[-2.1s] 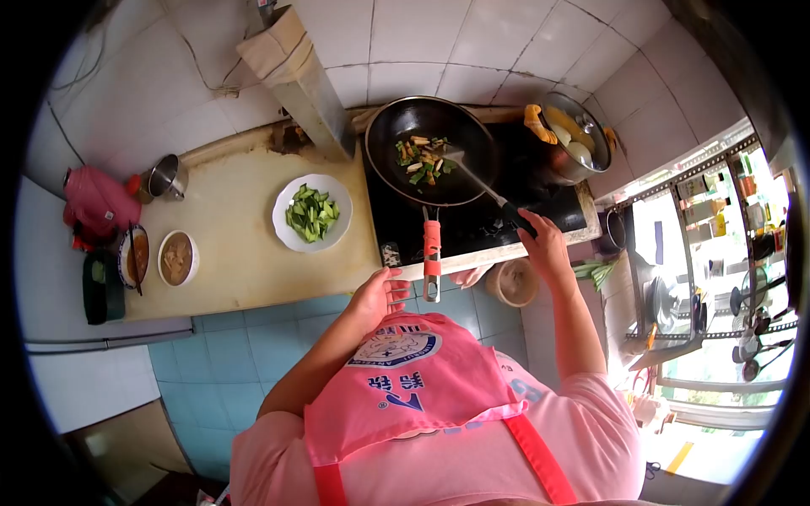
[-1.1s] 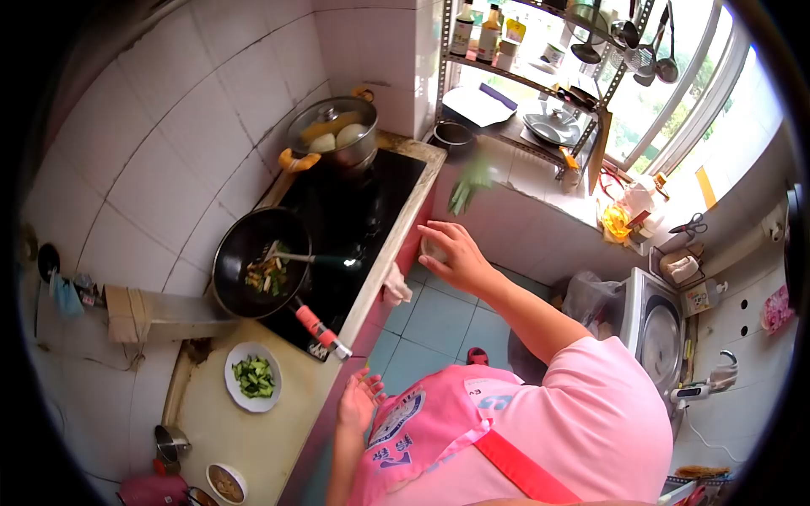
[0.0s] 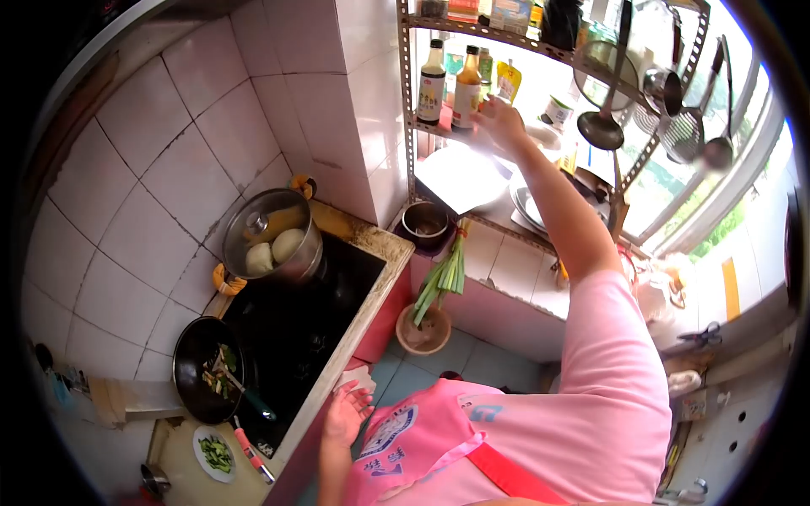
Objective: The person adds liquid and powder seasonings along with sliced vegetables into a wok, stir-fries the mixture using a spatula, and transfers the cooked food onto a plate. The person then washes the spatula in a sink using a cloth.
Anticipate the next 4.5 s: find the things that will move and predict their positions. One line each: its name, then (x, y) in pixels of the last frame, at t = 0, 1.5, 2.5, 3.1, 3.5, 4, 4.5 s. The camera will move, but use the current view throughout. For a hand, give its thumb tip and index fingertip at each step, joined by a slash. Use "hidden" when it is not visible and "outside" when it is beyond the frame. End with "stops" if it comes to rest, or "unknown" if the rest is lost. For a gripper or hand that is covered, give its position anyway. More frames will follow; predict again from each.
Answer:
brown sauce bottle with black flip cap: (467, 91) (367, 343) (274, 483) (195, 469) (192, 459) (189, 455) (188, 452)
left hand: (339, 389)/(356, 383) (379, 388)/(308, 361) (281, 500)/(249, 482) (228, 479)/(204, 474) (218, 474)/(198, 466) (213, 471)/(192, 462) (209, 469)/(191, 460)
right hand: (469, 115)/(484, 103) (328, 409)/(307, 374) (200, 459)/(222, 473) (283, 445)/(285, 447) (285, 450)/(287, 449) stops

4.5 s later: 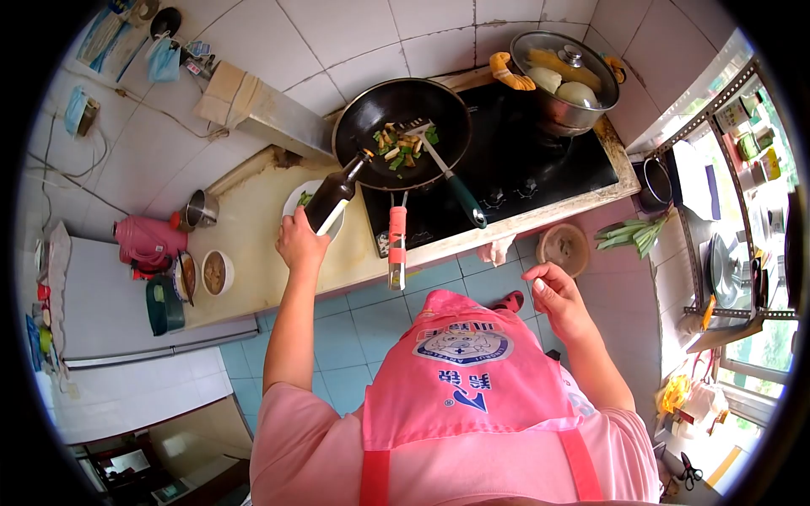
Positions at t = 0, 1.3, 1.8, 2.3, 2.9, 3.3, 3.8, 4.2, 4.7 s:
brown sauce bottle with black flip cap: (333, 197) (333, 192) (333, 179) (538, 240) (728, 245) hidden (766, 147) (758, 142) (772, 146)
left hand: (317, 233)/(302, 209) (318, 231)/(301, 204) (341, 231)/(314, 204) (511, 313)/(510, 250) (674, 284)/(675, 242) (730, 260)/(723, 195) (663, 264)/(644, 233) (657, 260)/(637, 236) (616, 262)/(608, 248)
right hand: (536, 283)/(527, 279) (534, 281)/(526, 277) (547, 268)/(540, 258) (625, 216)/(599, 148) (736, 258)/(733, 213) unknown

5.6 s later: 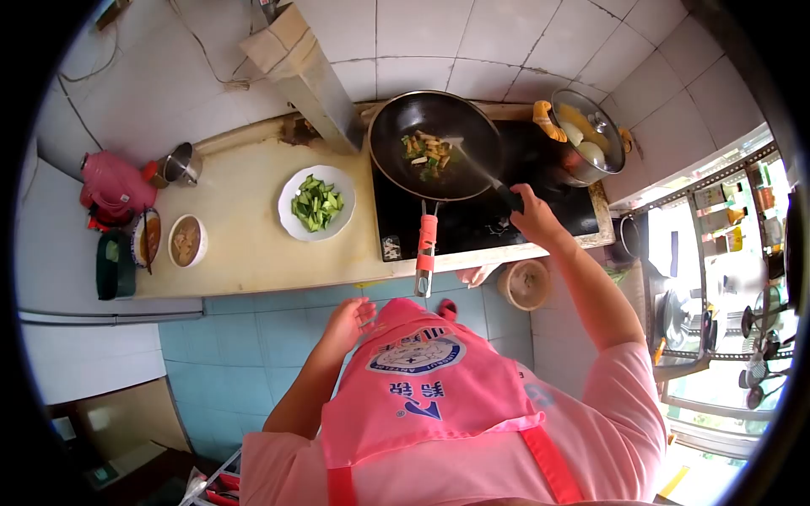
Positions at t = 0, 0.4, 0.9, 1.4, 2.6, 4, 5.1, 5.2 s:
metal spatula with dark green handle: (487, 176) (495, 187) (489, 150) (517, 183) (500, 166) (494, 167) (501, 180) (500, 180)
white plate: (316, 202) (316, 202) (316, 202) (316, 202) (316, 202) (298, 188) (416, 96) (423, 98)
sliced green cucumber: (316, 202) (316, 202) (316, 202) (316, 202) (316, 202) (297, 188) (430, 158) (419, 153)
left hand: (358, 299)/(366, 299) (342, 297)/(350, 297) (339, 285)/(347, 286) (336, 291)/(344, 293) (330, 286)/(337, 287) (283, 229)/(278, 215) (378, 109)/(375, 102) (385, 115)/(382, 107)
right hand: (514, 211)/(514, 190) (537, 216)/(529, 192) (523, 177)/(521, 156) (565, 204)/(553, 180) (551, 182)/(535, 157) (533, 194)/(525, 172) (455, 110)/(463, 92) (436, 82)/(450, 69)

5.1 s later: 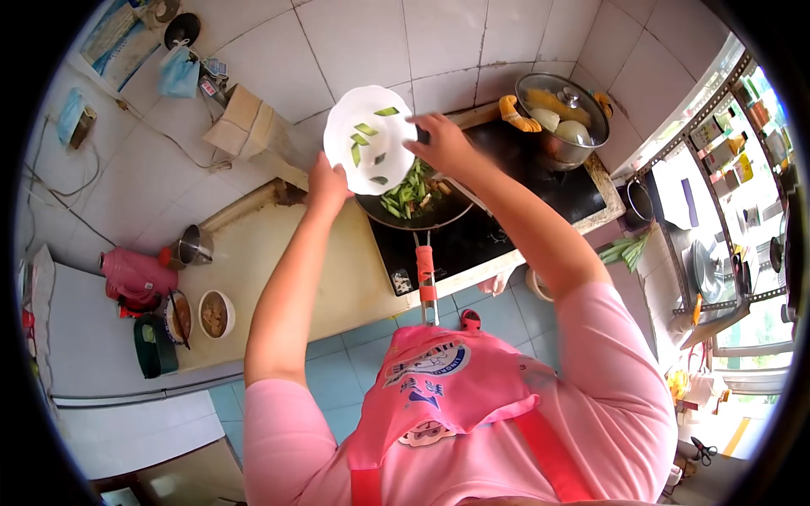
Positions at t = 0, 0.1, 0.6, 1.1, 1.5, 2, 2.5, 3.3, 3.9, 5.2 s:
metal spatula with dark green handle: (473, 199) (473, 199) (468, 200) (465, 201) (463, 168) (471, 196) (480, 174) (454, 172) (477, 221) (479, 191)
white plate: (371, 140) (376, 142) (340, 137) (281, 279) (265, 304) stops
sliced green cucumber: (405, 194) (388, 192) stops
left hand: (341, 164)/(337, 158) (347, 169)/(344, 162) (317, 174)/(310, 166) (287, 307)/(280, 301) (279, 324)/(275, 319) (275, 326)/(286, 323) (410, 279)/(430, 288) (427, 283)/(423, 287) stops
right hand: (407, 145)/(411, 123) (384, 122)/(395, 103) (380, 171)/(380, 165) (501, 246)/(497, 210) (509, 191)/(509, 178) (538, 205)/(516, 183) (534, 189)/(523, 169) (494, 175)/(492, 173) (538, 227)/(519, 206) (543, 192)/(520, 181)

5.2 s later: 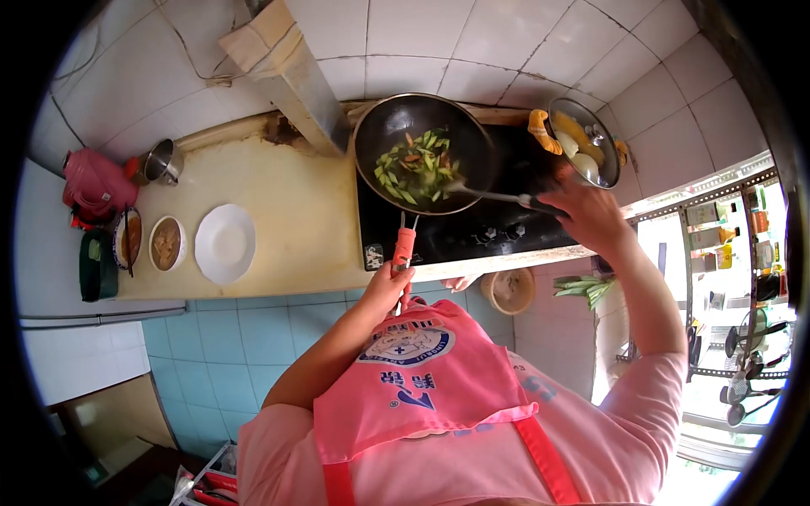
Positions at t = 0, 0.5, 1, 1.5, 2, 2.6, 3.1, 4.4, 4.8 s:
metal spatula with dark green handle: (506, 197) (518, 156) (475, 173) (494, 213) (492, 155) (530, 200) (527, 185) (527, 203) (516, 136)
right hand: (565, 220)/(548, 202) (560, 175)/(556, 168) (520, 196)/(513, 178) (547, 239)/(535, 212) (516, 177)/(514, 154) (596, 212)/(580, 199) (582, 188)/(563, 175) (595, 208)/(577, 197) (563, 162)/(551, 136)

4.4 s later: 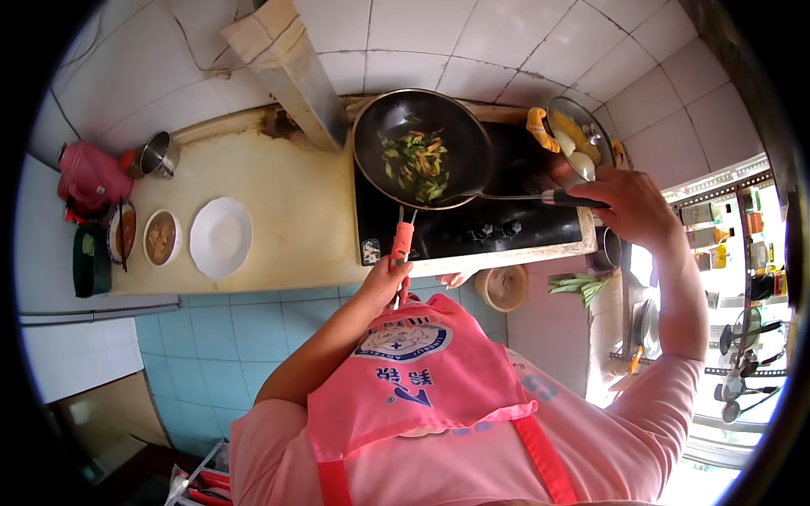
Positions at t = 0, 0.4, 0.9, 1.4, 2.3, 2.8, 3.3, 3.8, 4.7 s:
black wok with pink handle: (423, 149) (422, 149) (421, 150) (422, 149) (426, 136) (444, 136) (427, 159) (430, 155) (440, 152)
metal spatula with dark green handle: (529, 197) (517, 132) (506, 142) (460, 145) (494, 185) (500, 203) (518, 219) (490, 197) (492, 205)
left hand: (411, 263)/(406, 268) (411, 263)/(405, 267) (410, 263)/(406, 266) (411, 264)/(406, 266) (402, 259)/(394, 260) (407, 262)/(400, 265) (397, 291)/(388, 293) (414, 271)/(407, 270) (392, 264)/(369, 240)
right hand: (596, 203)/(578, 191) (564, 158)/(552, 133) (542, 159)/(536, 138) (506, 161)/(492, 143) (556, 256)/(560, 229) (546, 273)/(554, 246) (551, 287)/(562, 261) (521, 257)/(524, 233) (679, 275)/(696, 277)

